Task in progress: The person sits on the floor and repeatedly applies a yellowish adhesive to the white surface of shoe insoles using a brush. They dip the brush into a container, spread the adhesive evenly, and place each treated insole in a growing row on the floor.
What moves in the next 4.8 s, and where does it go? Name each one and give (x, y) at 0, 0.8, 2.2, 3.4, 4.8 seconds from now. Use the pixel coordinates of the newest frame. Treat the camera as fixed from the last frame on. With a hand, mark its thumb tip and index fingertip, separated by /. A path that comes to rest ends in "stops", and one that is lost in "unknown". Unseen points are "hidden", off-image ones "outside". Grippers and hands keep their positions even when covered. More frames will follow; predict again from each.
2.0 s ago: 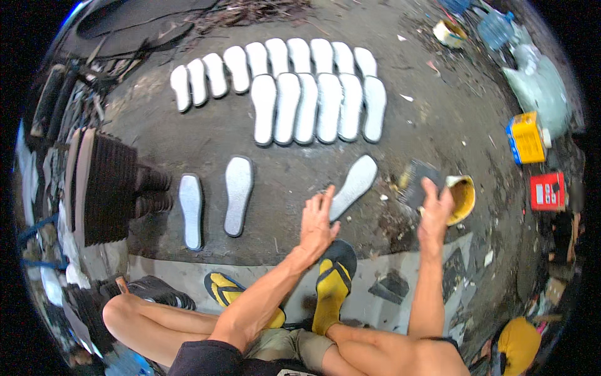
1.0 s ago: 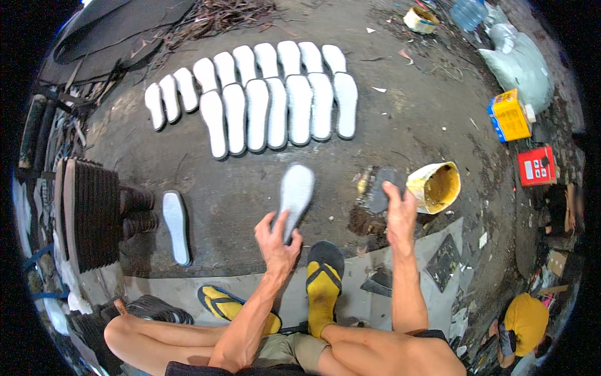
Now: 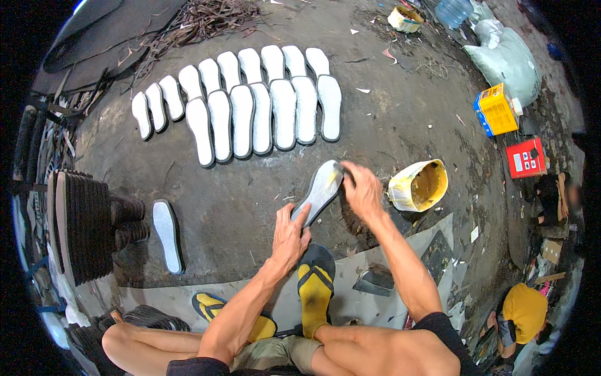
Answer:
dark flat glue spreader: (346, 175) (298, 194) (433, 192) (340, 176) (307, 185)
white insole with black rim: (318, 193) (320, 190) (183, 137) stops
white insole with black rim: (167, 236) (167, 236) (167, 236) (313, 198) (321, 190)
left hand: (305, 230)/(307, 204) (304, 232)/(297, 210) (189, 177)/(163, 172) (303, 240)/(302, 211) (308, 229)/(305, 204)
right hand: (344, 181)/(342, 168) (313, 186)/(303, 176) (433, 192)/(436, 183) (337, 171)/(340, 166) (320, 174)/(312, 165)

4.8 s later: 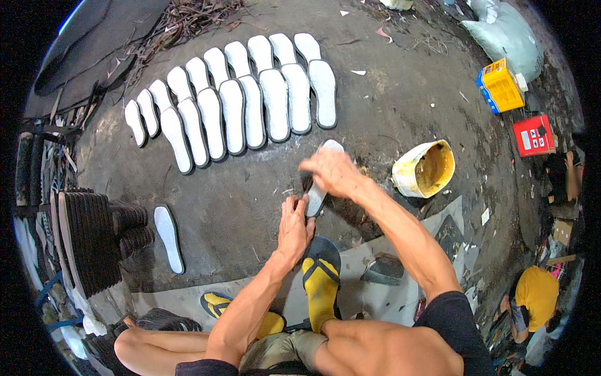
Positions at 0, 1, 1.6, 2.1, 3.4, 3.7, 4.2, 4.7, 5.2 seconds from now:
dark flat glue spreader: (306, 176) (439, 173) (457, 170) (452, 193) (350, 159) (323, 206) (298, 185) (291, 219) (427, 192)
white insole with black rim: (321, 180) (279, 158) (163, 149) stops
white insole with black rim: (169, 239) (169, 239) (168, 238) (238, 184) (322, 180) (323, 180) (322, 179) (323, 178) (291, 165)
left hand: (311, 222)/(306, 196) (273, 202)/(255, 176) (179, 225)/(155, 222) (247, 215)/(230, 196) (313, 220)/(311, 191) (299, 221)/(302, 193) (309, 224)/(303, 199) (266, 217)/(257, 197) (286, 208)/(272, 177)
right hand: (319, 163)/(310, 155) (439, 182)/(444, 164) (454, 170)/(462, 167) (464, 184)/(467, 189) (346, 165)/(344, 152) (328, 206)/(325, 192) (317, 174)/(305, 166) (301, 222)/(295, 207) (433, 201)/(433, 183)

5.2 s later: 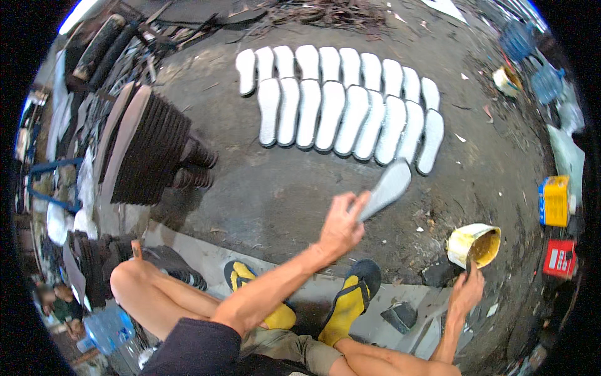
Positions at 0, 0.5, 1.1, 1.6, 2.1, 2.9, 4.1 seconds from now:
white insole with black rim: (385, 190) (249, 110) stops
stack of black and white insoles: hidden hidden hidden outside outside (184, 367) (141, 364)
left hand: (356, 223)/(362, 191) (260, 139)/(237, 129) (267, 198)/(272, 209) (125, 288)/(114, 284) (184, 343)/(191, 345) outside outside
right hand: (470, 274)/(477, 259) (469, 274)/(479, 262) (486, 271)/(480, 274) (478, 253)/(469, 250) (425, 181)/(436, 163) (369, 176)/(378, 166) (383, 196)/(386, 193)

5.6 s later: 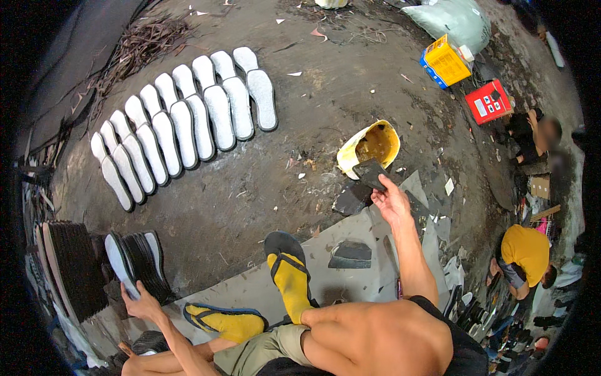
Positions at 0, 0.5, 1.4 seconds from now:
dark flat glue spreader: (371, 174) (394, 141) (236, 170)
white insole with black rim: hidden (219, 206) (234, 203)
left hand: (135, 282)/(120, 281) (229, 235)/(212, 218) (250, 243)/(235, 219)
right hand: (385, 173)/(382, 177) (394, 134)/(405, 131) (236, 166)/(244, 165)

